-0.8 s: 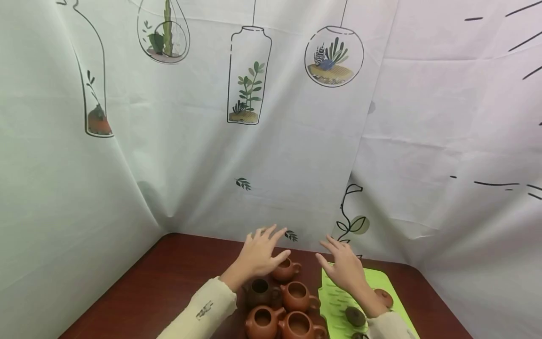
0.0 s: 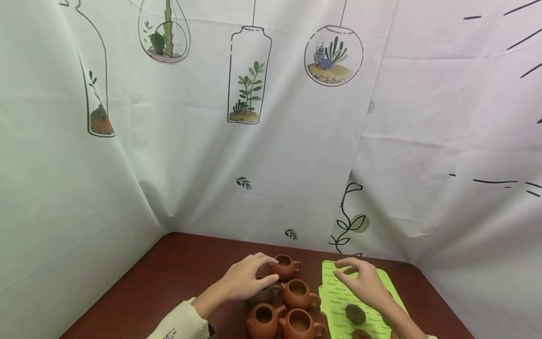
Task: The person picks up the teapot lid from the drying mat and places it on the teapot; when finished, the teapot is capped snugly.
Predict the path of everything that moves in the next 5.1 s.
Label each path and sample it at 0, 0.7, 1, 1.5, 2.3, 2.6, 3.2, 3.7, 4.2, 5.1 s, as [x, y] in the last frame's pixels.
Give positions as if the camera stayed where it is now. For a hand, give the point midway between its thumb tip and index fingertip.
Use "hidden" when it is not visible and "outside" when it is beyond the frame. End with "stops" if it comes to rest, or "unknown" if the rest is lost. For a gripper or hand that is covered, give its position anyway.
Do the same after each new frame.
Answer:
reddish-brown clay teapot lid: [362, 335] [362, 335] [362, 335] [362, 335] [361, 335] [361, 335] [361, 336] [354, 330] [345, 320] [316, 305]
left hand: [275, 274] [262, 312] [262, 321] stops
right hand: [331, 273] [348, 313] [353, 330] [364, 329] [361, 333] outside outside [354, 337] [346, 324] [316, 311]

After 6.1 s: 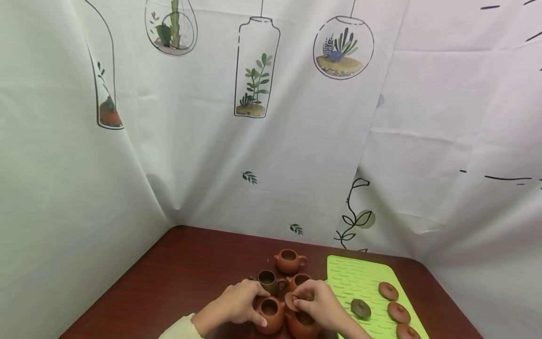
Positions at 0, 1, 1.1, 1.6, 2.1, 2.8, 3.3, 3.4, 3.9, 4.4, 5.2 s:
reddish-brown clay teapot lid: [292, 301] [273, 304] [271, 304] [270, 305] [269, 306] [268, 305] [270, 305] [270, 305] hidden hidden hidden
left hand: [267, 316] [267, 315] [267, 316] [266, 314] [267, 314] [266, 315] [266, 316] [269, 315] [292, 314] [304, 317] [303, 321]
right hand: [287, 306] [268, 307] [268, 307] [264, 308] [264, 308] [266, 307] [287, 306] [291, 307] [307, 308] [333, 312] [380, 317]

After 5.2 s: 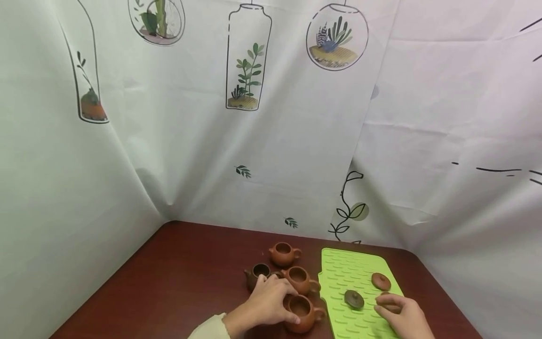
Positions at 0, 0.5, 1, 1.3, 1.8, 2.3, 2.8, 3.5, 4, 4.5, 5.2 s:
reddish-brown clay teapot lid: [400, 325] [400, 325] [400, 324] [399, 323] [397, 323] [388, 318] [369, 314] [350, 307] [335, 306] [318, 304] [304, 304]
right hand: [373, 308] [391, 316] [396, 325] [396, 325] [395, 325] [387, 319] [370, 315] [349, 310] [334, 309] [318, 308] [303, 307]

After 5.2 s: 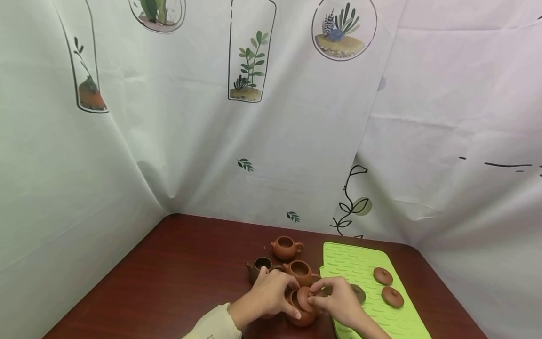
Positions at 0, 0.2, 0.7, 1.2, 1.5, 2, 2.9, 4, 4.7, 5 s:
left hand: [298, 310] [297, 310] [297, 309] [297, 310] [297, 308] [296, 303] [258, 268] [257, 272] stops
right hand: [305, 301] [303, 299] [300, 299] [297, 299] [297, 299] [301, 300] [333, 297] [351, 295] stops

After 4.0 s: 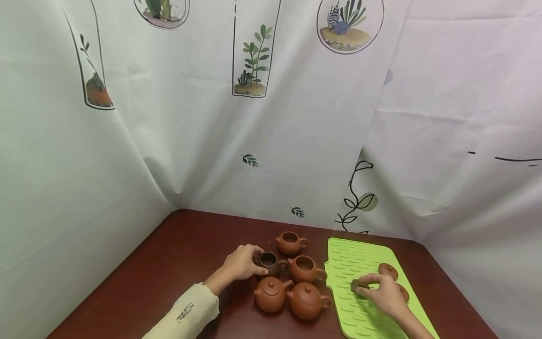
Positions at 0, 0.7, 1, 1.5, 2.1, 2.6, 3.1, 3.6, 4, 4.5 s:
dark olive-brown teapot lid: [359, 287] [359, 287] [359, 288] [358, 289] [352, 282] [342, 275] [333, 269] [324, 267] [314, 265] [301, 259]
right hand: [356, 291] [358, 289] [357, 289] [357, 290] [352, 283] [342, 275] [334, 270] [323, 268] [312, 266] [300, 261]

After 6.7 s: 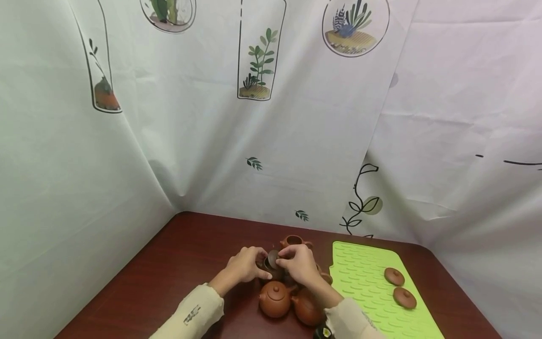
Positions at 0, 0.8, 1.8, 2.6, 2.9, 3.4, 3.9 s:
left hand: [266, 271] [266, 270] [266, 270] [293, 260] [298, 264] [305, 268] [306, 273]
right hand: [272, 262] [269, 262] [273, 262] [313, 261] [328, 265] [357, 273] [385, 284]

